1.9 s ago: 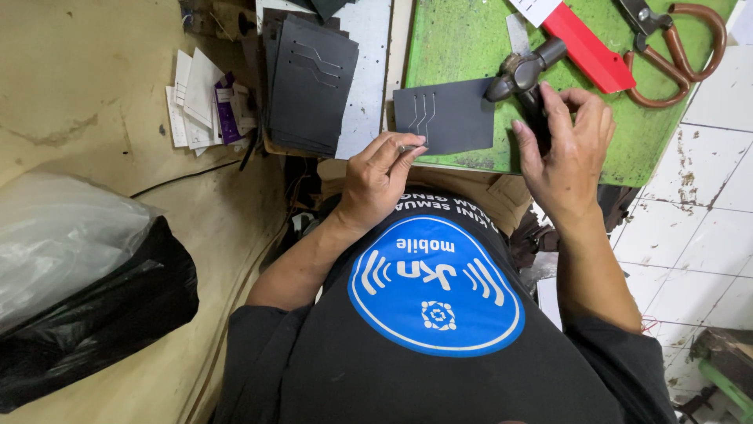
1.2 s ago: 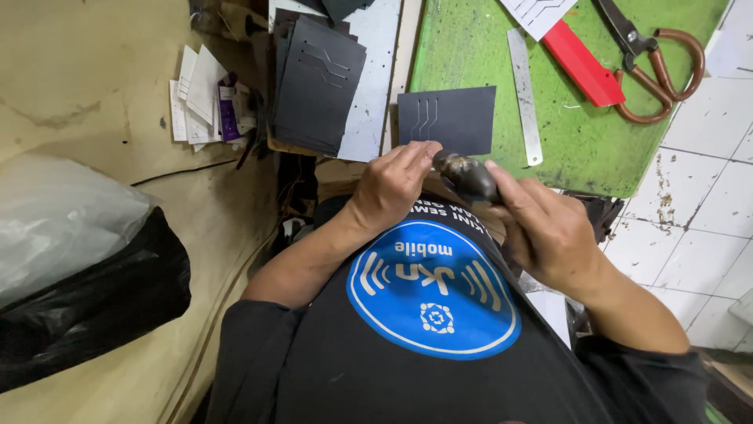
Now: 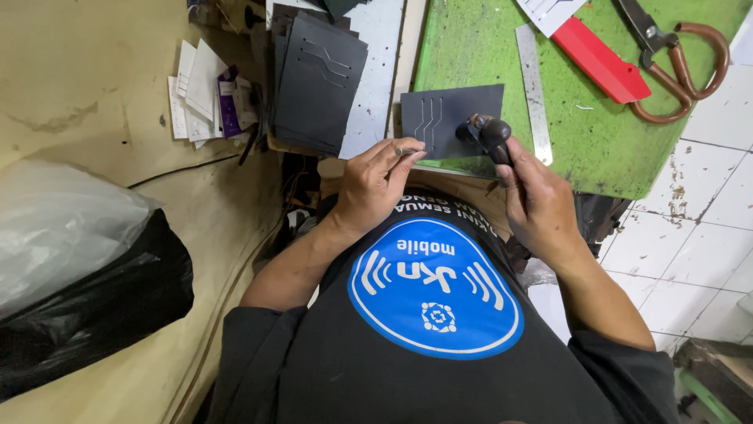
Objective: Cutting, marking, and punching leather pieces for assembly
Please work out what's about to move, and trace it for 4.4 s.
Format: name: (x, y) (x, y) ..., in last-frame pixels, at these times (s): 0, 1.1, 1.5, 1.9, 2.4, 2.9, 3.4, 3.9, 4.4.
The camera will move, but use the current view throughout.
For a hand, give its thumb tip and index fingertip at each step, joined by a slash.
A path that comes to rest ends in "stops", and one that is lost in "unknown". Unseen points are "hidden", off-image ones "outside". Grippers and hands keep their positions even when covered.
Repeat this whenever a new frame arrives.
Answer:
ball-peen hammer: (491, 137) (496, 150) (485, 208) (510, 146) (484, 136) (484, 136) (484, 137) (482, 136) (490, 172)
thin metal hole punch: (408, 151) (429, 160) (430, 161) (412, 147) (398, 151) (401, 150) (401, 152) (407, 155) (429, 162)
right hand: (503, 166)/(501, 136) (505, 189)/(507, 157) (525, 237)/(506, 191) (526, 182)/(521, 149) (499, 164)/(493, 130) (497, 164)/(493, 130) (499, 164)/(495, 130) (495, 165)/(493, 132) (505, 211)/(497, 179)

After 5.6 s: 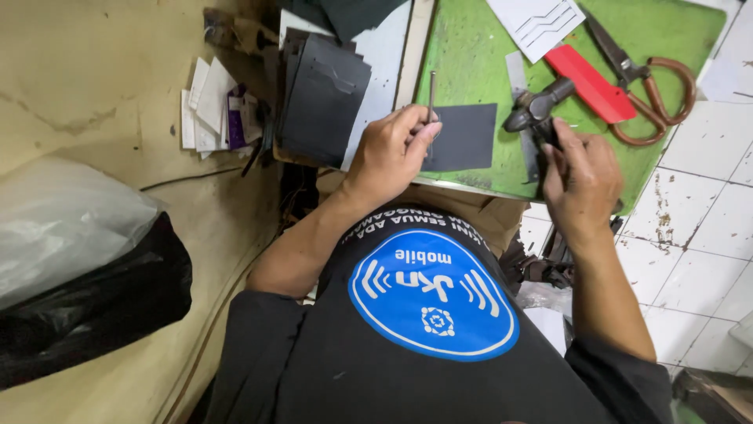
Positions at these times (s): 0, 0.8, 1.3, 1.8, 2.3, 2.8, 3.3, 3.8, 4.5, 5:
ball-peen hammer: (540, 121) (575, 107) (599, 98) (607, 85) stops
thin metal hole punch: (431, 99) (500, 59) (500, 68) stops
marked black leather piece: (454, 138) (450, 138) (463, 140) (434, 137) (428, 133) (425, 139) (422, 131) stops
steel ruler: (522, 127) (522, 127) (522, 127) (547, 94) (543, 106) (546, 106) (552, 119) (548, 116) (531, 125) (486, 136)
red utility knife: (587, 84) (587, 84) (587, 84) (587, 84) (587, 84) (587, 84) (587, 84) (576, 64) (566, 104) (529, 183)
left hand: (437, 128)/(433, 125) (437, 143)/(398, 107) (425, 146)/(431, 137) (451, 117)/(469, 90) (432, 142)/(426, 84) (419, 117)/(430, 105) (497, 153)/(503, 145) (524, 184)/(518, 187) (496, 159)/(482, 152) (460, 183)/(449, 182)
right hand: (550, 146)/(558, 121) (509, 73)/(518, 53) (558, 139)/(564, 111) (536, 175)/(547, 151) (545, 174)/(556, 148) (531, 175)/(545, 152) (519, 175)/(526, 159) (583, 90)/(599, 51) (563, 129)/(589, 119) (503, 193)/(513, 173)

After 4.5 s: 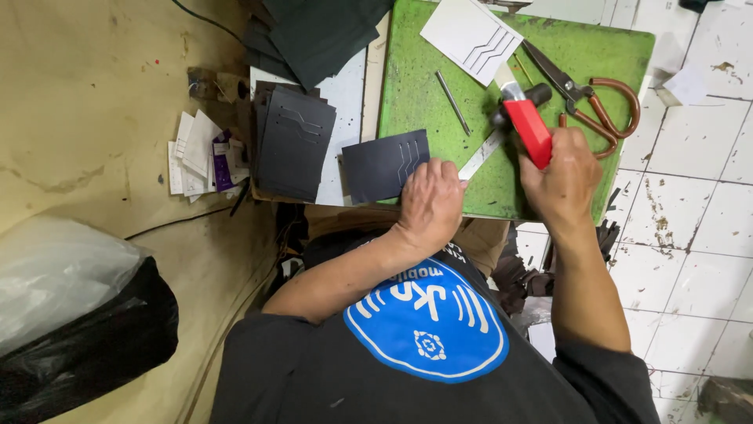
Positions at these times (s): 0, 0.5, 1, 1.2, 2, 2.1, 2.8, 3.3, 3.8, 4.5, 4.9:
marked black leather piece: (385, 166) (385, 166) (392, 167) (392, 167) (393, 153) stops
steel ruler: (482, 154) (437, 172) (440, 162) (447, 163) (416, 178) stops
red utility knife: (527, 127) (498, 201) (466, 202) (475, 209) (449, 226) (451, 224) (474, 217) (454, 202) (440, 192) (439, 187) (435, 187)
left hand: (462, 185)/(449, 180) (426, 212)/(417, 211) (394, 159)/(380, 132) (393, 148)/(380, 132) (421, 189)/(413, 157) stops
right hand: (523, 152)/(545, 141) (471, 217)/(477, 198) (434, 211)/(439, 212) (446, 217)/(450, 203) (426, 228)/(433, 206) (425, 227)/(432, 206) (451, 228)/(460, 202) (450, 242)/(464, 203) (435, 231)/(444, 195) stops

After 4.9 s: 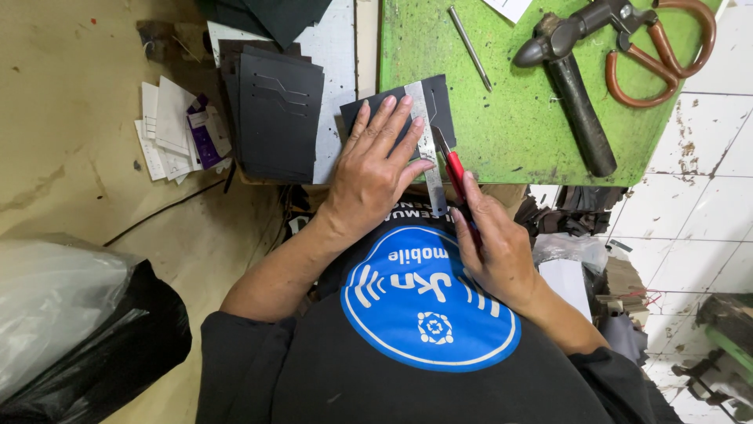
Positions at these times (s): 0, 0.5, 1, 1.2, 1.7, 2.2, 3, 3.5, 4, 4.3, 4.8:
red utility knife: (455, 173) (453, 169) (455, 177) (456, 181) (492, 188) (455, 184) (485, 189) (461, 188) (447, 180) (446, 177) (443, 171)
right hand: (453, 213)/(462, 173) (453, 214)/(456, 168) (455, 222)/(455, 174) (458, 228)/(460, 181) (485, 219)/(502, 172) (430, 206)/(465, 162) (471, 212)/(494, 175) (457, 218)/(469, 176) (445, 216)/(452, 175) (443, 217)/(449, 175) (443, 216)/(444, 169)

